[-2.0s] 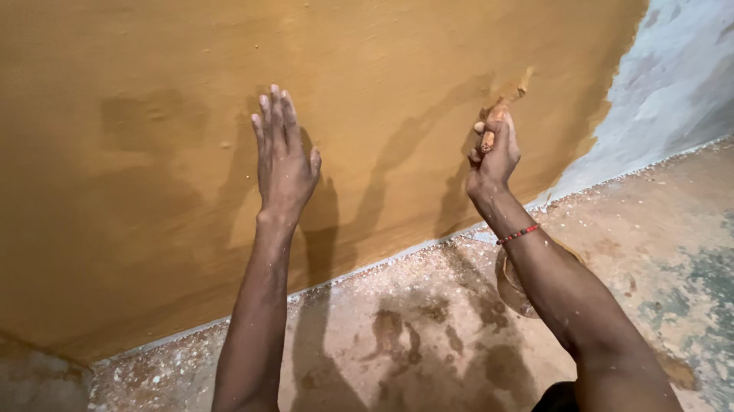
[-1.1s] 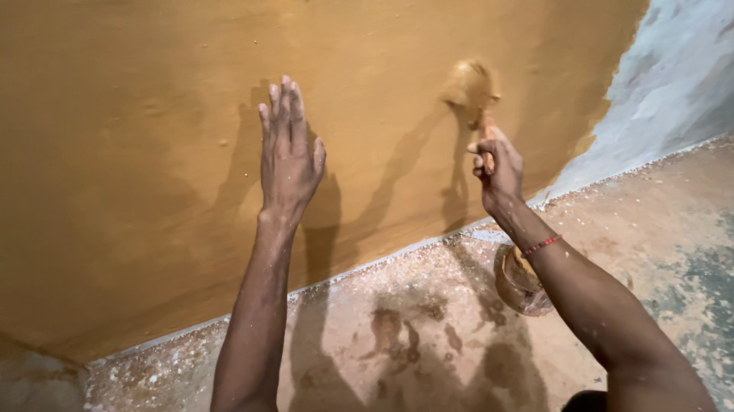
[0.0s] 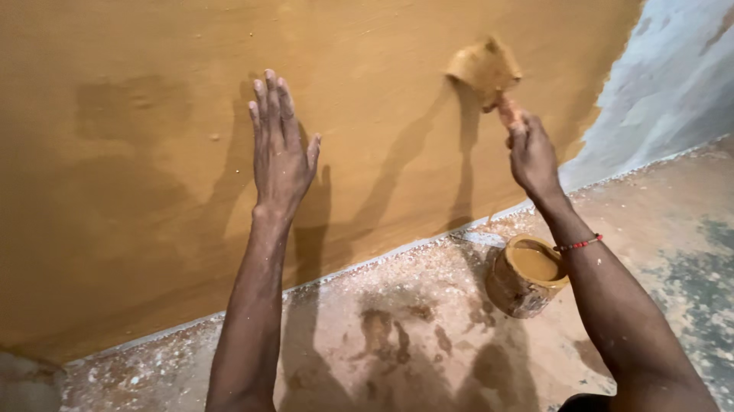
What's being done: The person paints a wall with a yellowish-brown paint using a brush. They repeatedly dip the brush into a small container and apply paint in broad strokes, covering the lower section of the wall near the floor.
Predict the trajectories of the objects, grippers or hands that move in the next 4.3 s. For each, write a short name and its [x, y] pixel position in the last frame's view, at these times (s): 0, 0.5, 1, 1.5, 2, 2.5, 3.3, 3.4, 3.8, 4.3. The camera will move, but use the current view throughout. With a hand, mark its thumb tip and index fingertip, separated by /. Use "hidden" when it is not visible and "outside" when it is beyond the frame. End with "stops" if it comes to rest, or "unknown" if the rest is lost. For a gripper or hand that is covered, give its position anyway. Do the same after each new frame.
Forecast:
wide paintbrush: [497, 89] [393, 140] [507, 119] [364, 170] [523, 127] [367, 152] [422, 103] [376, 114] [466, 84] [408, 126]
left hand: [318, 135]/[278, 82] [339, 157]/[281, 84] [329, 148]/[278, 79] [314, 126]/[278, 70] [320, 129]/[278, 69] [310, 126]/[280, 67] [311, 130]/[277, 70] [306, 127]/[274, 68] [316, 131]/[275, 71] [311, 130]/[283, 75]
right hand: [512, 125]/[513, 118] [427, 167]/[429, 151] [521, 144]/[530, 144] [404, 188]/[405, 169] [527, 148]/[540, 149] [408, 171]/[407, 158] [442, 129]/[452, 114] [415, 141]/[419, 124] [491, 111]/[502, 105] [427, 154]/[437, 140]

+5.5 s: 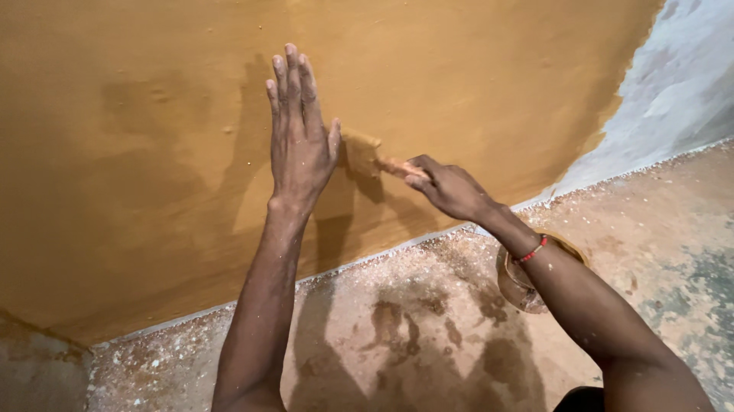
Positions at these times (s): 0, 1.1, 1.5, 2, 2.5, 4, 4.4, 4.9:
wide paintbrush: [374, 161] [394, 134] [563, 95] [416, 112] [551, 90] [419, 126] [560, 120] [418, 143]
left hand: [336, 121]/[299, 60] [343, 116]/[307, 53] [331, 118]/[295, 59] [324, 123]/[294, 67] [341, 141]/[292, 74] [361, 163]/[310, 73] stops
right hand: [410, 180]/[415, 166] [436, 158]/[436, 148] [557, 123]/[573, 120] [455, 141]/[456, 138] [550, 120]/[563, 118] [453, 147]/[459, 136] [557, 146]/[572, 145] [459, 164]/[456, 153]

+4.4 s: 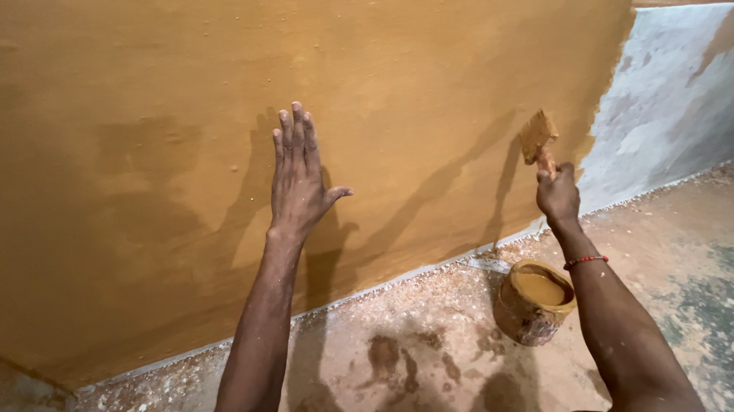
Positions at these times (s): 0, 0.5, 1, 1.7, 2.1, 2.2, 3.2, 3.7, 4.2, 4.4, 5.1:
wide paintbrush: [541, 148] [409, 174] [549, 127] [453, 104] [494, 86] [464, 86] [522, 83] [354, 146] [525, 123] [475, 132] [508, 132]
left hand: [353, 195]/[304, 116] [356, 197]/[307, 116] [351, 192]/[299, 111] [350, 184]/[297, 99] [340, 188]/[286, 102] [340, 189]/[286, 103] [338, 202]/[288, 116] [345, 202]/[291, 113] [341, 195]/[289, 111] [350, 197]/[303, 111] [353, 195]/[309, 111]
right hand: [541, 172]/[555, 170] [449, 193]/[446, 182] [545, 152]/[559, 150] [477, 127]/[488, 118] [498, 111]/[507, 108] [469, 110]/[478, 105] [521, 111]/[531, 106] [400, 162]/[396, 149] [531, 147]/[547, 144] [488, 156]/[501, 148] [527, 158]/[534, 157]

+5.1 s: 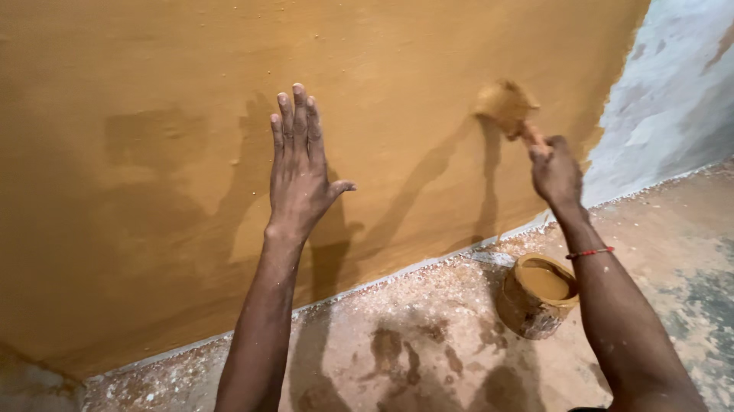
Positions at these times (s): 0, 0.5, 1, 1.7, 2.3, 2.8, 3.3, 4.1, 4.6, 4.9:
wide paintbrush: [518, 121] [427, 154] [545, 106] [407, 171] [523, 175] [538, 284] [535, 296] [532, 303] [523, 299] [524, 299]
left hand: [355, 188]/[308, 100] [360, 190]/[314, 100] [357, 186]/[306, 97] [366, 191]/[317, 101] [425, 260]/[420, 174] [467, 344]/[494, 276] [475, 365]/[495, 294] [485, 339]/[481, 342] [503, 310]/[491, 292] [513, 280]/[513, 293]
right hand: [538, 149]/[546, 148] [462, 173]/[462, 163] [551, 139]/[567, 133] [445, 185]/[444, 177] [553, 197]/[557, 188] [551, 291]/[570, 291] [536, 301]/[546, 298] [529, 305]/[535, 299] [519, 294]/[534, 298] [523, 289]/[527, 286]

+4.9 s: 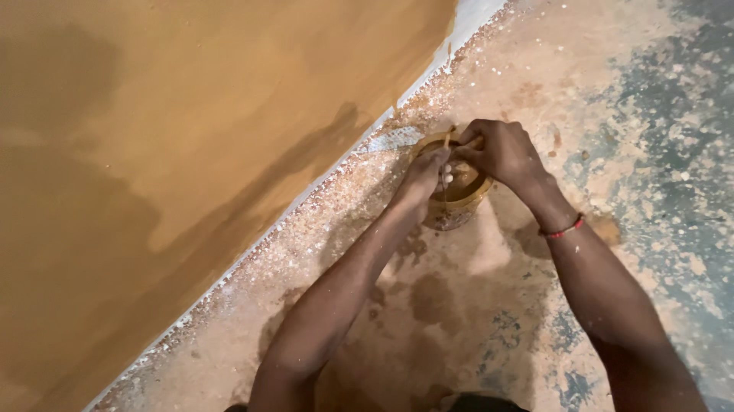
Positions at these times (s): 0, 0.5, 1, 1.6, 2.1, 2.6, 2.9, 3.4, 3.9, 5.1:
wide paintbrush: [463, 167] [438, 189] [361, 278] [359, 304] [357, 269] [398, 273] [406, 290] [439, 309] [434, 278] [465, 302]
small paint bucket: [451, 183] [438, 209] [294, 327] outside outside stops
left hand: [448, 146]/[456, 158] [402, 167]/[425, 194] [310, 263]/[347, 281] [317, 306]/[331, 310] [307, 311]/[297, 290] outside/[191, 369] outside/[175, 398] outside/[220, 379] outside/[211, 385] [213, 386]/[227, 379]
right hand: [459, 155]/[467, 148] [426, 195]/[431, 174] [363, 291]/[353, 271] [356, 310]/[366, 290] [357, 260]/[380, 250] [410, 274]/[413, 265] [431, 304]/[424, 286] [466, 322]/[468, 299] [463, 252]/[460, 252] [511, 326]/[503, 308]

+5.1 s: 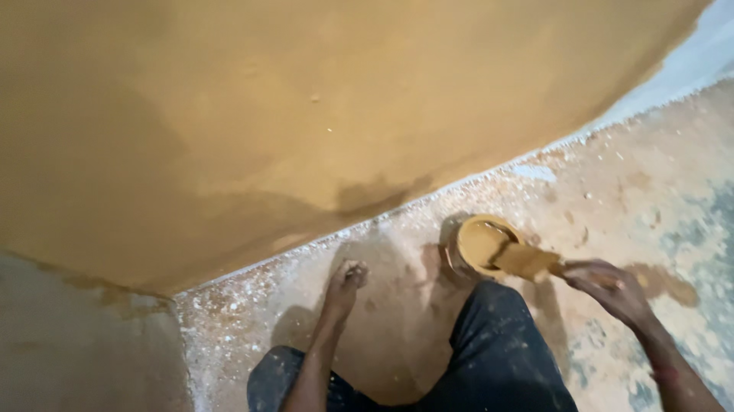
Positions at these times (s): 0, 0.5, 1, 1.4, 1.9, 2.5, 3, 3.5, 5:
wide paintbrush: [547, 265] [605, 264] [614, 165] [634, 73] [643, 25] outside outside outside outside
left hand: [361, 267]/[365, 268] [299, 350]/[289, 336] [301, 351]/[290, 338] [264, 326]/[249, 309] [254, 303]/[234, 283] [170, 57]/outside outside outside outside
right hand: [576, 283]/[571, 274] [648, 265]/[644, 257] [624, 223]/[604, 227] [658, 127]/[638, 122] [684, 115]/[665, 96] outside outside outside [633, 4]/outside

